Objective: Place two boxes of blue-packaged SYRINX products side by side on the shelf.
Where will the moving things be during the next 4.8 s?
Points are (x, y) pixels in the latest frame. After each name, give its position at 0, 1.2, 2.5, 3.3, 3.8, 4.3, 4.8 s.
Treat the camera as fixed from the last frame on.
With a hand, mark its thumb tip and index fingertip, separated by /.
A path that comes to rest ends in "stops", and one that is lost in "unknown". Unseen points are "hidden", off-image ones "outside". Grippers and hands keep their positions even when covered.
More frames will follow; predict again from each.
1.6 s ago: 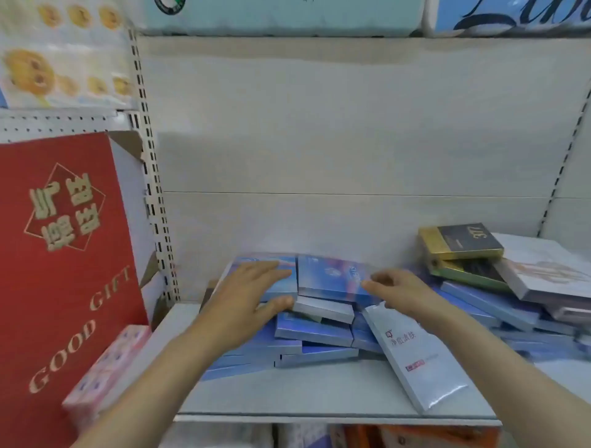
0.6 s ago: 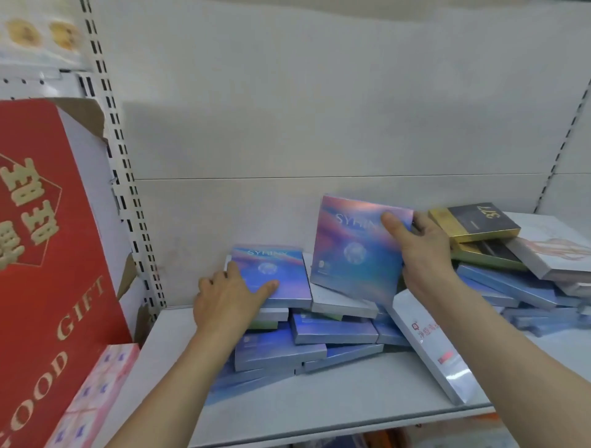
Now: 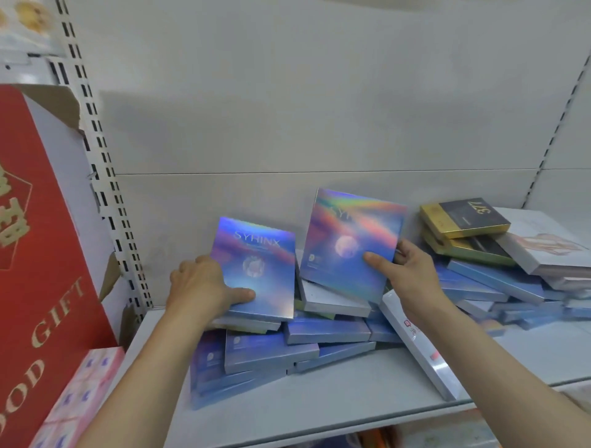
iridescent blue SYRINX box: (351, 245) outside outside outside outside outside outside
iridescent blue SYRINX box: (254, 269) outside outside outside outside outside outside
left hand: (252, 286)/(214, 274) outside outside outside outside/(579, 241) outside/(579, 239) outside/(575, 240)
right hand: (367, 256)/(375, 241) outside outside outside outside outside outside

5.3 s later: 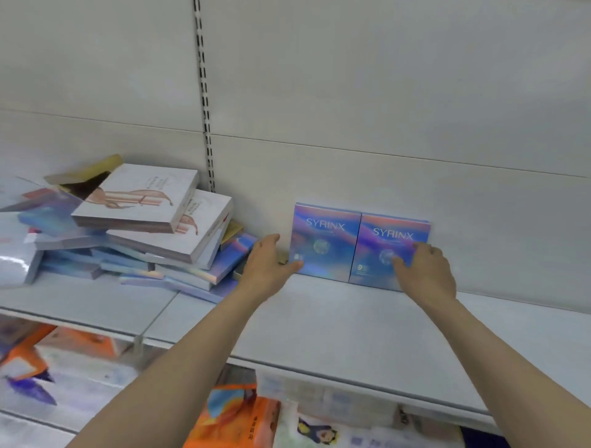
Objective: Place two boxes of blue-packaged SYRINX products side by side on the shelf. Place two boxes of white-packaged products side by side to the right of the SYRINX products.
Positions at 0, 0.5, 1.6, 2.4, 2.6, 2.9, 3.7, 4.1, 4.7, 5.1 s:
white box with red corner: hidden outside outside outside outside outside outside outside (334, 341) (446, 301)
white box with red corner: hidden outside outside outside outside outside outside outside (286, 280) (355, 259)
left hand: (300, 259)/(276, 233) outside outside outside outside outside outside outside (265, 286)/(265, 267) (338, 265)/(333, 252)
right hand: (394, 256)/(414, 249) (16, 258)/(41, 223) outside outside outside outside outside (8, 374)/(48, 363) (377, 359)/(401, 355) (474, 312)/(489, 307)

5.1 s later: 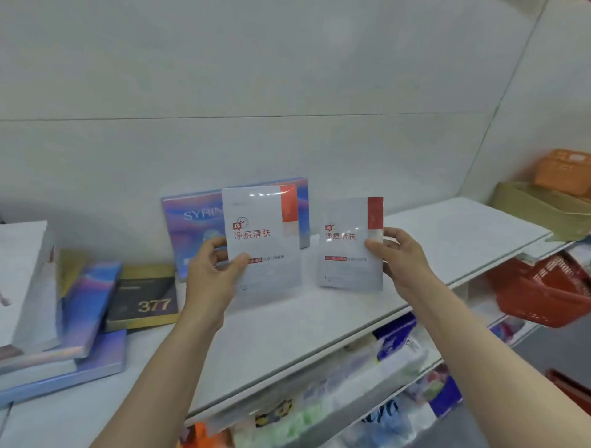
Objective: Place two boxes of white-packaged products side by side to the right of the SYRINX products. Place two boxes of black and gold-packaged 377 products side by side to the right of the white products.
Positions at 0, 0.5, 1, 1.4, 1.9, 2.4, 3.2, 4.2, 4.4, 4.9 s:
white box with red corner: (350, 243) (343, 206) (351, 173) stops
white box with red corner: (262, 238) (305, 222) (342, 217) (349, 204) (337, 206) (334, 207) (333, 195) stops
left hand: (247, 252)/(235, 240) (289, 237)/(277, 228) (325, 233)/(314, 223) (311, 230)/(294, 205) (310, 236)/(287, 211) (310, 236)/(287, 210) (328, 305)/(288, 271) unknown
right hand: (367, 242)/(373, 233) (350, 208)/(350, 199) (353, 202)/(350, 199) (358, 209)/(356, 204) (348, 205)/(347, 199) (342, 211)/(340, 209) (364, 241)/(340, 211) unknown

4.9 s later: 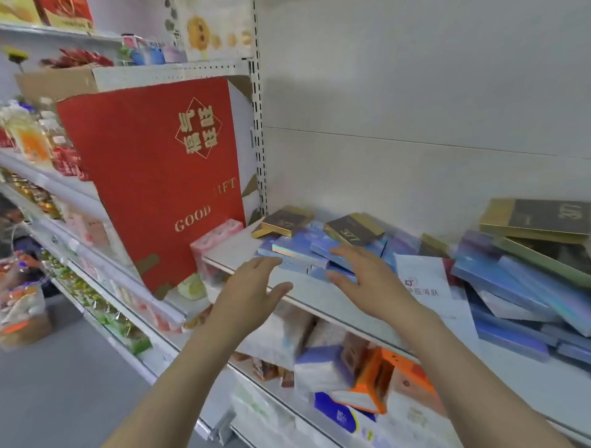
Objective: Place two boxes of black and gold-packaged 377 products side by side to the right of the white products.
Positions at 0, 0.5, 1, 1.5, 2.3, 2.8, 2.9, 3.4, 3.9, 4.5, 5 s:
black and gold 377 box: (354, 230) (338, 227) (341, 228) (332, 214) outside hidden hidden hidden outside outside outside
black and gold 377 box: (287, 220) (287, 220) (286, 221) (291, 221) outside outside outside outside outside outside outside
left hand: (289, 282)/(281, 256) (285, 221)/(289, 217) (284, 223)/(290, 215) (286, 220)/(278, 207) (573, 378)/(561, 338) outside outside outside outside unknown
right hand: (329, 273)/(329, 251) (318, 224)/(329, 233) (315, 226)/(350, 227) (323, 221)/(334, 217) outside unknown

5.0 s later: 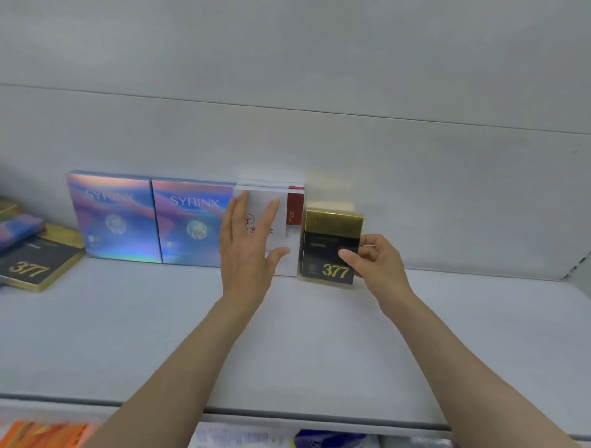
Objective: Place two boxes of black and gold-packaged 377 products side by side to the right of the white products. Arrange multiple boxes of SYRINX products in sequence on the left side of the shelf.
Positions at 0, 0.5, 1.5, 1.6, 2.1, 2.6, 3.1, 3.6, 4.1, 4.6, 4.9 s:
left hand: (285, 246)/(269, 200) (280, 245)/(270, 201) (192, 271)/(169, 221) (107, 282)/(86, 235) unknown
right hand: (342, 247)/(353, 240) (335, 248)/(354, 236) (273, 237)/(282, 224) (209, 236)/(229, 211) outside unknown

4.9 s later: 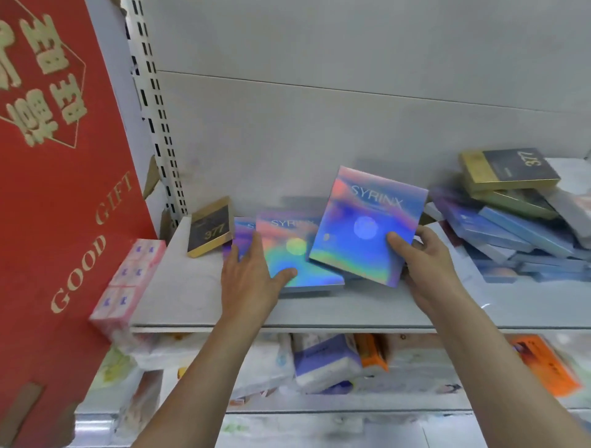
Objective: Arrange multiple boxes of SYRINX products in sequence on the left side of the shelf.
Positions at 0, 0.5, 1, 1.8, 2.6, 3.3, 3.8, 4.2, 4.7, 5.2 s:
iridescent blue SYRINX box: (368, 225) (409, 255) outside outside outside outside outside outside stops
iridescent blue SYRINX box: (295, 251) (310, 258) (535, 291) outside outside outside outside outside outside outside
left hand: (292, 266)/(252, 228) (288, 262)/(275, 255) (520, 307)/(500, 292) outside outside outside outside outside outside outside
right hand: (388, 237)/(394, 231) (440, 256)/(443, 243) outside outside outside outside outside outside outside outside

